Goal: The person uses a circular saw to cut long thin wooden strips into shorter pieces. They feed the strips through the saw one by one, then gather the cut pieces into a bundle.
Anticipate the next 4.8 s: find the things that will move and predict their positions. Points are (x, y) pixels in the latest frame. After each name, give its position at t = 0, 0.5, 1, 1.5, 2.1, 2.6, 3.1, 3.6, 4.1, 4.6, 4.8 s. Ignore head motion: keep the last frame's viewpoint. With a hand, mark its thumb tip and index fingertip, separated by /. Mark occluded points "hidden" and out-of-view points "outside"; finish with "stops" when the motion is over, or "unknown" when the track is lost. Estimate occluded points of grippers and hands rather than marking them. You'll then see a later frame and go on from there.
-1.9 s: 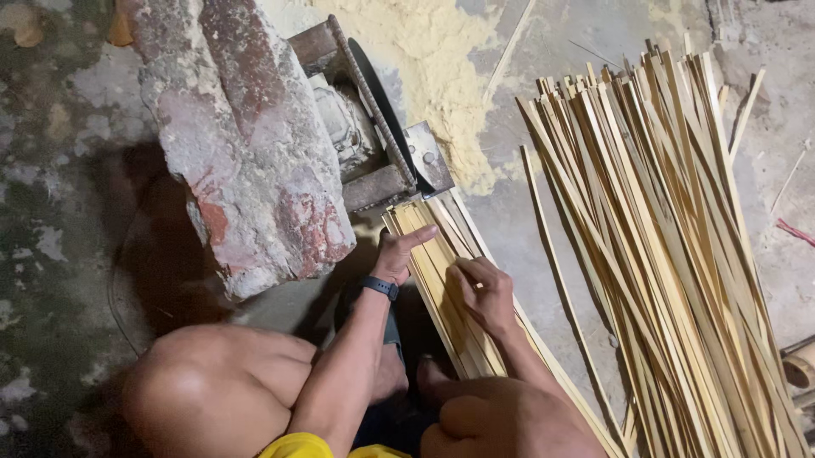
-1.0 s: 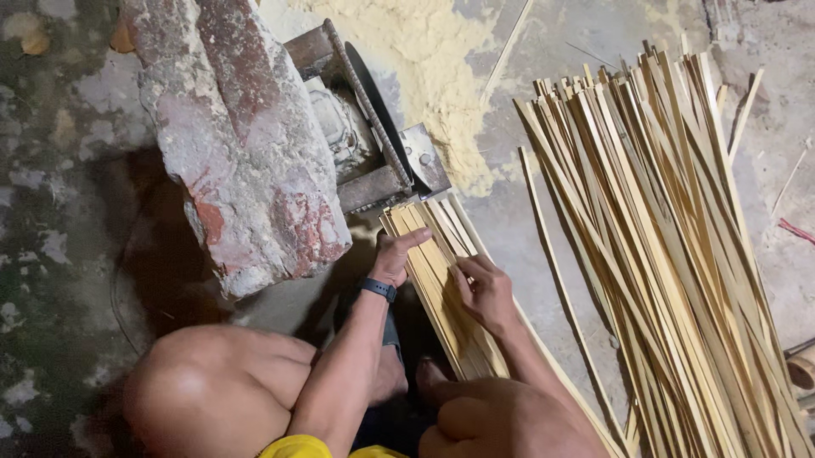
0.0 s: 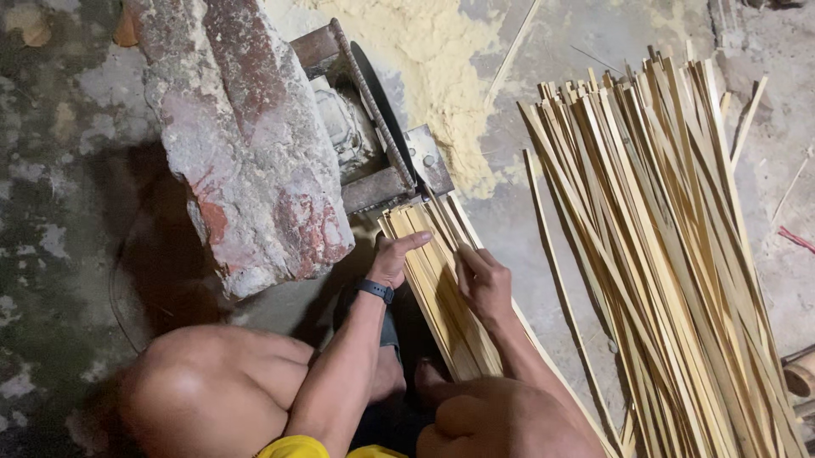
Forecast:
right hand: (458, 256)/(456, 244) (455, 244)/(452, 221) (450, 242)/(444, 220) (456, 270)/(458, 252) (444, 235)/(441, 211) (465, 266)/(467, 250) (443, 225)/(435, 231) (450, 284)/(455, 272) (457, 253)/(454, 231) (462, 257)/(464, 239) (455, 271)/(456, 258)

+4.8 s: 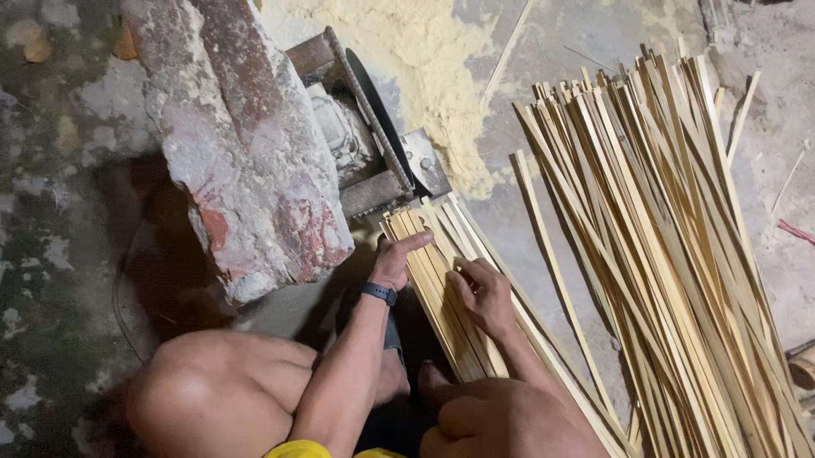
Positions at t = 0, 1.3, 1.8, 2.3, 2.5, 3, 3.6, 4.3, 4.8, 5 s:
right hand: (455, 272)/(455, 259) (443, 231)/(436, 208) (460, 267)/(455, 254) (449, 241)/(445, 219) (464, 270)/(466, 252) (442, 239)/(438, 226) (465, 270)/(463, 250) (444, 237)/(443, 237) (476, 277)/(472, 286) (475, 278)/(472, 288)

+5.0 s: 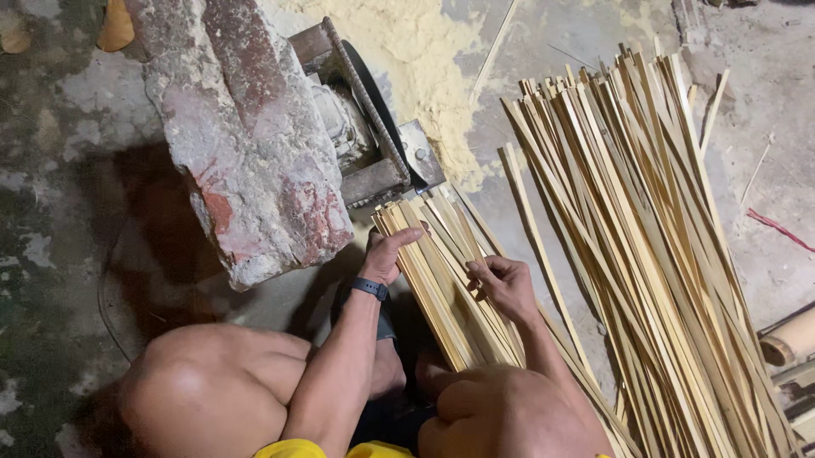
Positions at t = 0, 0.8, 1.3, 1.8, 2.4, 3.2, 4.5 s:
bundle of thin wooden strips: (442, 296) (509, 359) (490, 346) (461, 299) (459, 300) (454, 297) (452, 295)
left hand: (418, 233)/(419, 223) (495, 255)/(498, 236) (456, 234)/(461, 231) (430, 227)/(437, 218) (430, 227)/(431, 224) (419, 232)/(424, 228) (422, 219)/(424, 219)
right hand: (471, 264)/(468, 274) (517, 336)/(514, 331) (564, 274)/(551, 255) (466, 251)/(466, 229) (477, 262)/(476, 242) (453, 221)/(450, 217) (452, 235)/(446, 203)

